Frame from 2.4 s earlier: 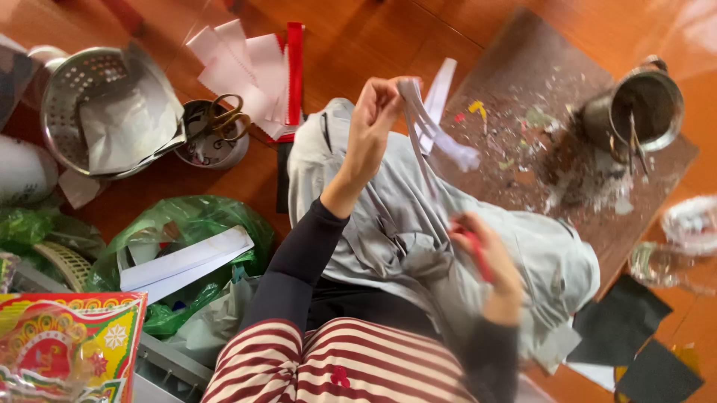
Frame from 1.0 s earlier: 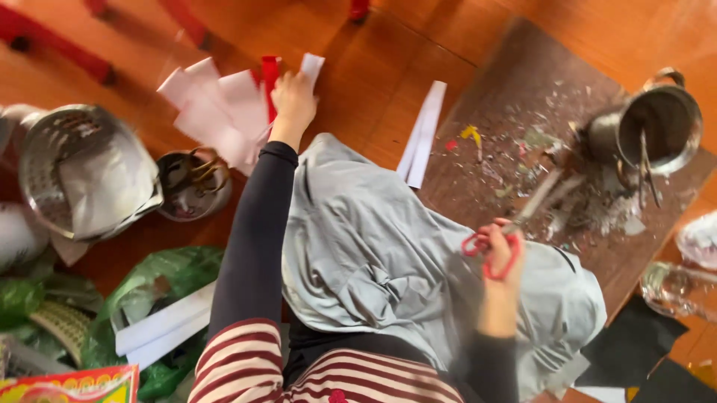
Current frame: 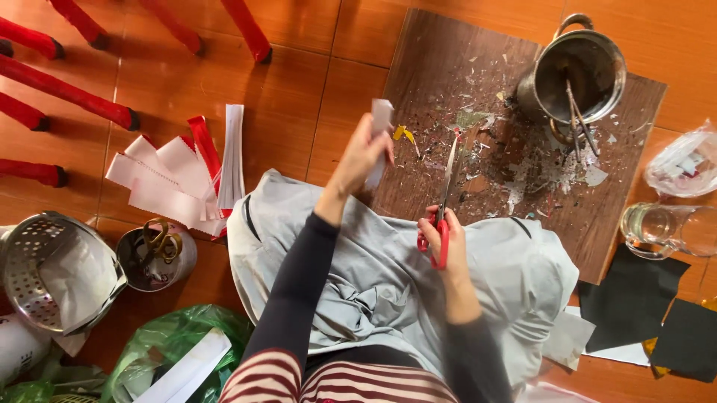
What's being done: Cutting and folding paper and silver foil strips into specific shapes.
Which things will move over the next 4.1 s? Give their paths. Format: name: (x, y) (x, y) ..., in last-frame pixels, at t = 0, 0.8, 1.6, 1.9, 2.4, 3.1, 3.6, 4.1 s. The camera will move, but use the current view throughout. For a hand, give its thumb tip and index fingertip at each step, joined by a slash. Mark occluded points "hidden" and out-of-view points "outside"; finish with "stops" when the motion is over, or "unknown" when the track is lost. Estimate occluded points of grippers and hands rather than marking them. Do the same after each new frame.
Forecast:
red-handled scissors: (444, 207) (427, 354) (497, 297) (380, 322) (352, 318) (352, 332) (356, 337) (358, 334)
folded white paper strip: (379, 137) (390, 339) (404, 310) (279, 271) (281, 265) (258, 261) (282, 288) (299, 309)
left hand: (386, 133)/(386, 128) (390, 328)/(400, 314) (370, 309)/(380, 312) (279, 251)/(296, 244) (283, 254)/(302, 248) (263, 255)/(287, 253) stops
right hand: (422, 221)/(427, 212) (408, 328)/(422, 337) (448, 290)/(474, 281) (367, 339)/(366, 317) (341, 334)/(343, 315) (339, 347)/(342, 329) (340, 344)/(342, 328) (337, 337)/(344, 326)

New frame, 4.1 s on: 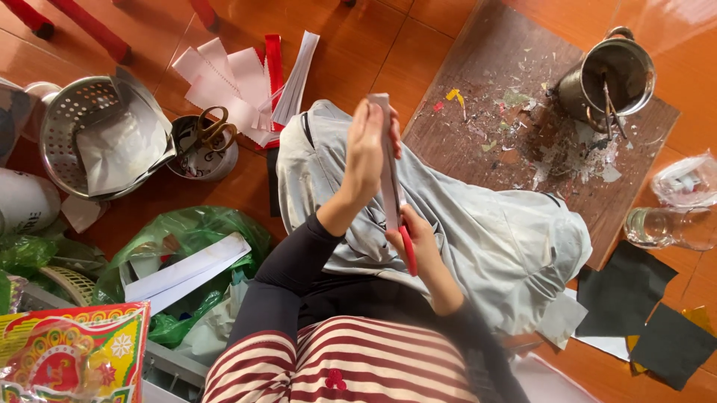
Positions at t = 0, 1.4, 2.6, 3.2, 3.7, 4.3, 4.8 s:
red-handled scissors: (403, 231) (408, 221) (394, 219) (400, 221) (392, 223) (402, 217) (385, 214)
folded white paper strip: (388, 157) (400, 190) (342, 112) (331, 105) (332, 104) (327, 105) (335, 106)
left hand: (372, 103)/(389, 113) (398, 160)/(399, 161) (334, 103)/(355, 109) (319, 100)/(336, 100) (321, 100)/(337, 105) (321, 102)/(336, 105) (335, 107)/(352, 111)
right hand: (384, 229)/(391, 222) (393, 210)/(394, 209) (385, 233)/(379, 220) (390, 238)/(384, 223) (382, 243)/(379, 228) (389, 230)/(389, 217) (373, 228)/(377, 213)

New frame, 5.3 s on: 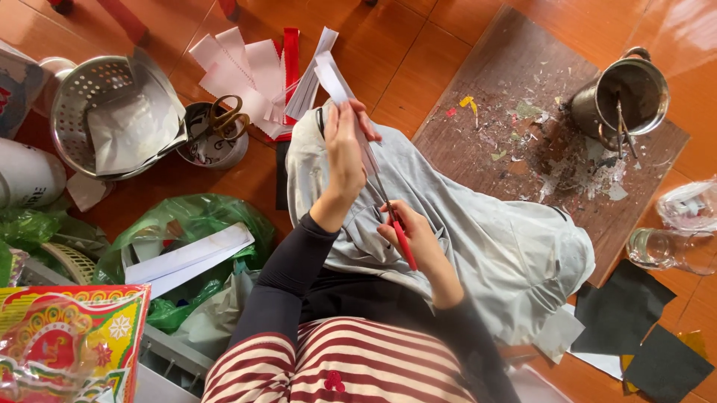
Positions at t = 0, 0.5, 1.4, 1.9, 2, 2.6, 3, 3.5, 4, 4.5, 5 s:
red-handled scissors: (392, 217) (394, 220) (398, 227) (400, 239) (399, 241) (406, 242) (407, 236) (407, 235) (478, 237) (494, 170) (515, 151)
folded white paper strip: (345, 103) (359, 109) (380, 132) (375, 153) (379, 163) (390, 171) (406, 194) (406, 198) (407, 132) (443, 176) (389, 36)
left hand: (343, 103)/(359, 109) (356, 107)/(372, 117) (364, 106)/(380, 121) (358, 109)/(373, 121) (358, 114)/(382, 130) (378, 128)/(375, 127) (394, 155)/(397, 156) (392, 159)/(395, 158) (362, 126)/(367, 122) (443, 181)/(443, 177) (364, 95)/(373, 69)
right hand: (379, 228)/(383, 212) (376, 219)/(386, 217) (378, 225)/(388, 213) (377, 230)/(388, 222) (376, 225)/(383, 215) (383, 226)/(394, 222) (391, 216)/(393, 207) (393, 218)/(395, 207) (467, 226)/(468, 211) (459, 185)/(476, 169) (494, 154)/(505, 142)

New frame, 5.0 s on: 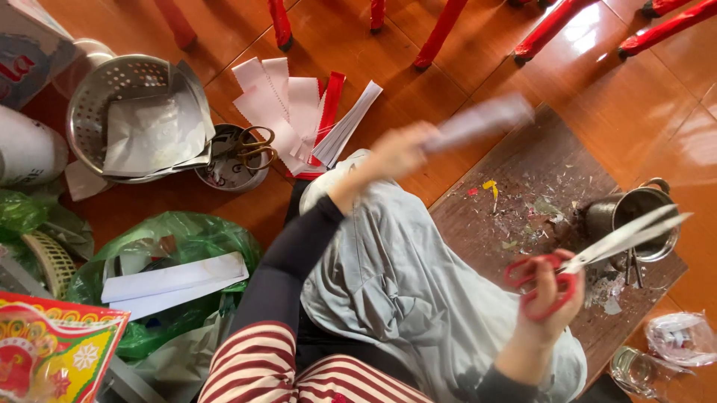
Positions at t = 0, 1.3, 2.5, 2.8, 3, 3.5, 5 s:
red-handled scissors: (571, 266) (486, 254) (475, 250) (474, 252) (475, 250) (516, 236) (556, 239)
folded white paper strip: (476, 123) (390, 104) stops
pile of pinkish-white and red paper pieces: (281, 109) (281, 109) (293, 105) (271, 96) (264, 98) (294, 83) (294, 83)
left hand: (422, 159)/(440, 138) (293, 113)/(258, 106) (286, 121)/(256, 101) (259, 107)/(234, 84) (275, 114)/(241, 85) (394, 215)/(396, 209) unknown
right hand: (548, 263)/(560, 252) (472, 253)/(473, 248) (465, 254)/(463, 255) (464, 254)/(459, 264) (465, 252)/(463, 261) (510, 239)/(523, 240) (511, 220)/(521, 218)

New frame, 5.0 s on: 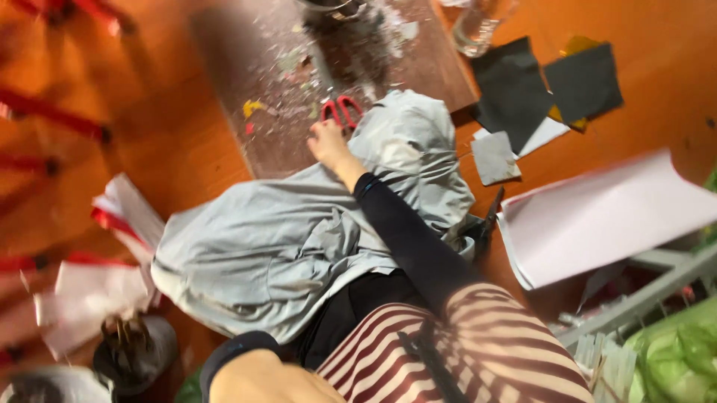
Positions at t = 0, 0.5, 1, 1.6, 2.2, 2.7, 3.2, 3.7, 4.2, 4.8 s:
stack of silver foil sheets: outside outside outside outside (245, 264) (266, 253) (258, 276) (256, 277) (258, 284) (261, 306)
right hand: (309, 143)/(312, 130) (313, 145)/(315, 134) (322, 147)/(325, 136) (321, 147)/(322, 137) (293, 190)/(279, 208) (305, 208)/(293, 196) (306, 218)/(291, 205) (295, 238)/(272, 201) (297, 237)/(287, 233) (294, 254)/(283, 236)

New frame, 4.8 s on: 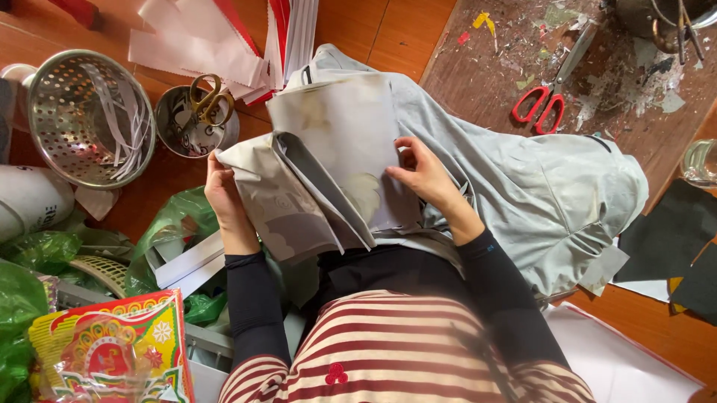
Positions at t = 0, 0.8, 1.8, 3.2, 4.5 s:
stack of silver foil sheets: (314, 179) (328, 165) (331, 163) (331, 182) (88, 176)
single patterned silver foil sheet: hidden hidden hidden (359, 127) (453, 88)
left hand: (227, 172)/(223, 148) (258, 148)/(240, 120) (280, 156)/(269, 137) (276, 177)/(271, 156) (356, 80)/(354, 79)
right hand: (388, 169)/(393, 146) (389, 167)/(394, 129) (402, 149)/(396, 148) (380, 132)/(381, 122) (512, 94)/(511, 83)

